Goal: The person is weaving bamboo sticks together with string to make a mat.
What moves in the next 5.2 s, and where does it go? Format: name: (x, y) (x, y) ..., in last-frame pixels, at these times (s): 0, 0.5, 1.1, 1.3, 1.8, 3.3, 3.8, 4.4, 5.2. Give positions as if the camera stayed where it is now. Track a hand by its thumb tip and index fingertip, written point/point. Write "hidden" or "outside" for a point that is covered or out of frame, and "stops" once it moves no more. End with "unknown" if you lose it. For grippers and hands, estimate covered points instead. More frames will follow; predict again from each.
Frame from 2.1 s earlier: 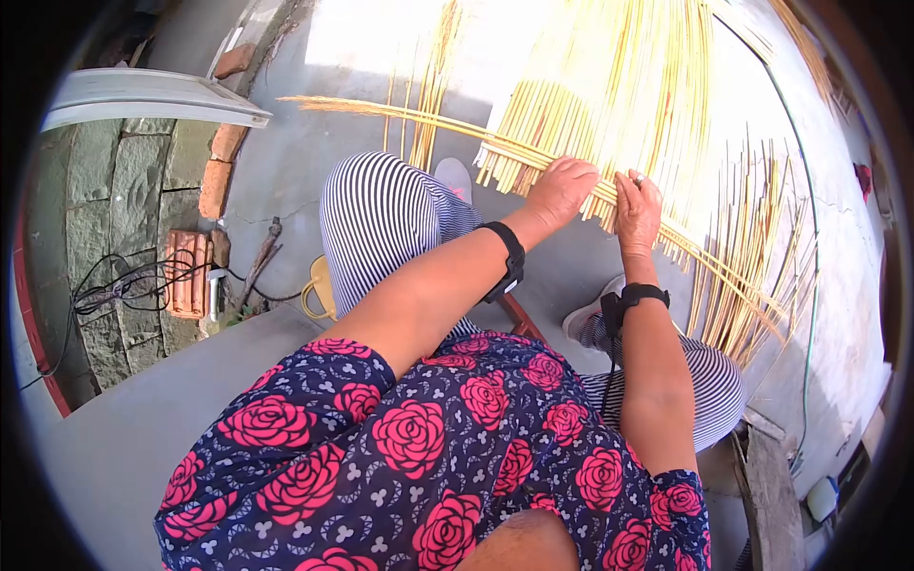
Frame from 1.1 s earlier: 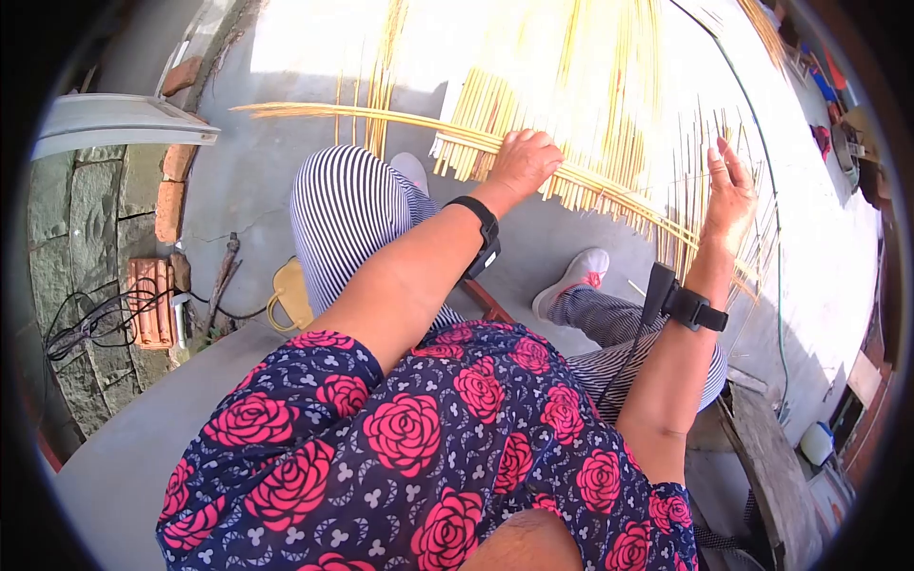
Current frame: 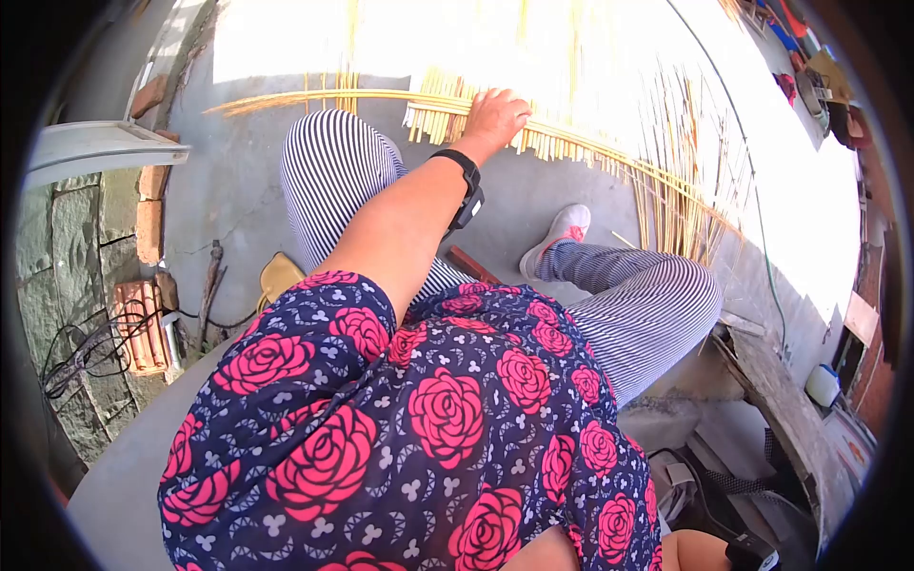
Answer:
thin white string: (706, 319) (639, 273) (551, 141) (552, 138) stops

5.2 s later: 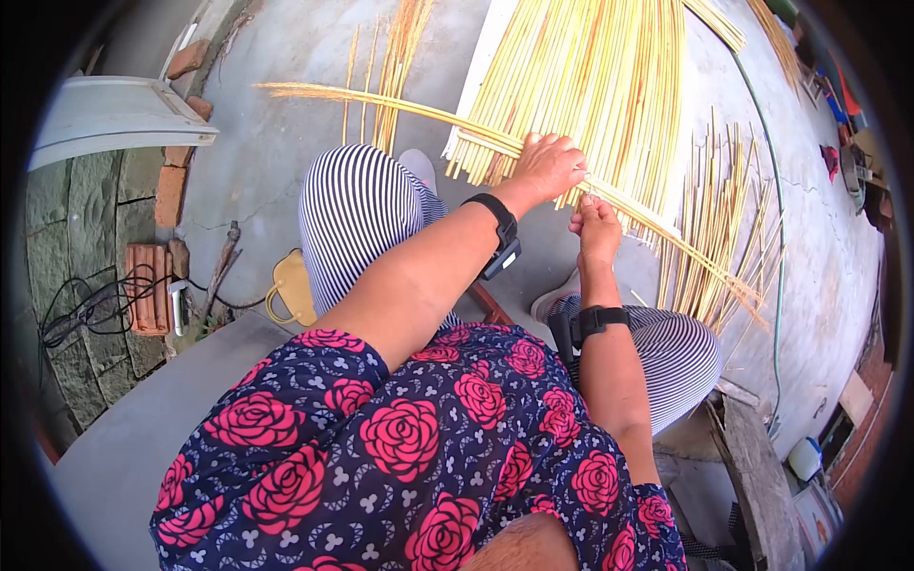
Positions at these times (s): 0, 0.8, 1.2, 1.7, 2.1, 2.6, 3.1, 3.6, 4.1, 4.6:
thin white string: (587, 193) (590, 193) (588, 195) (587, 191) (585, 192) (588, 192) (618, 274) (652, 386) (715, 190) (658, 147)
right hand: (585, 197)/(580, 199) (588, 192)/(584, 196) (591, 195)/(586, 194) (595, 193)/(590, 189) (593, 192)/(590, 187) (593, 196)/(588, 189) (629, 333)/(628, 330) (636, 527)/(640, 502) (819, 196)/(795, 191) (674, 119)/(681, 105)

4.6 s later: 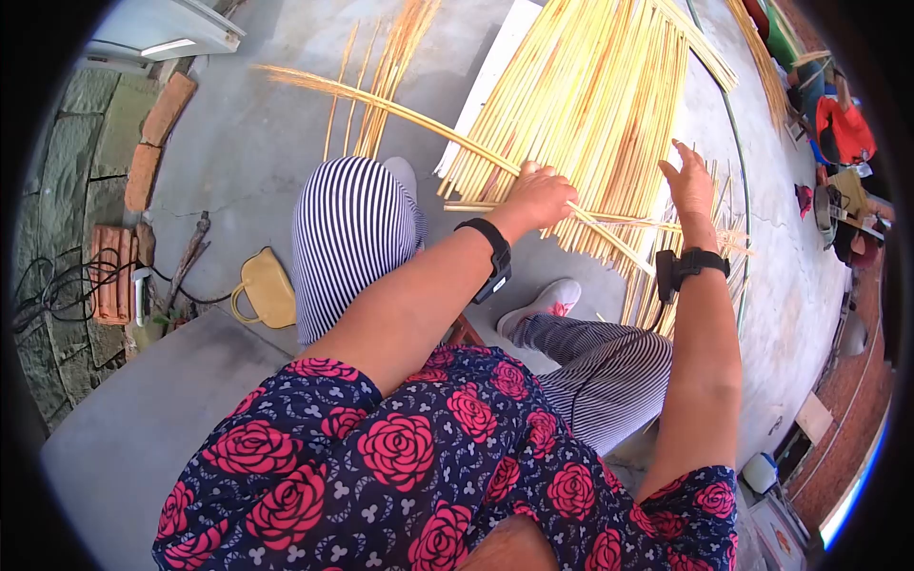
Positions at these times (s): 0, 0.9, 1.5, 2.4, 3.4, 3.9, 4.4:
thin white string: (643, 186) (611, 186) (604, 182) (586, 186) (647, 164) (699, 161) (619, 182)
right hand: (663, 161)/(671, 148) (583, 200)/(589, 208) (582, 193)/(587, 204) (582, 189)/(584, 197) (707, 118)/(696, 115) unknown

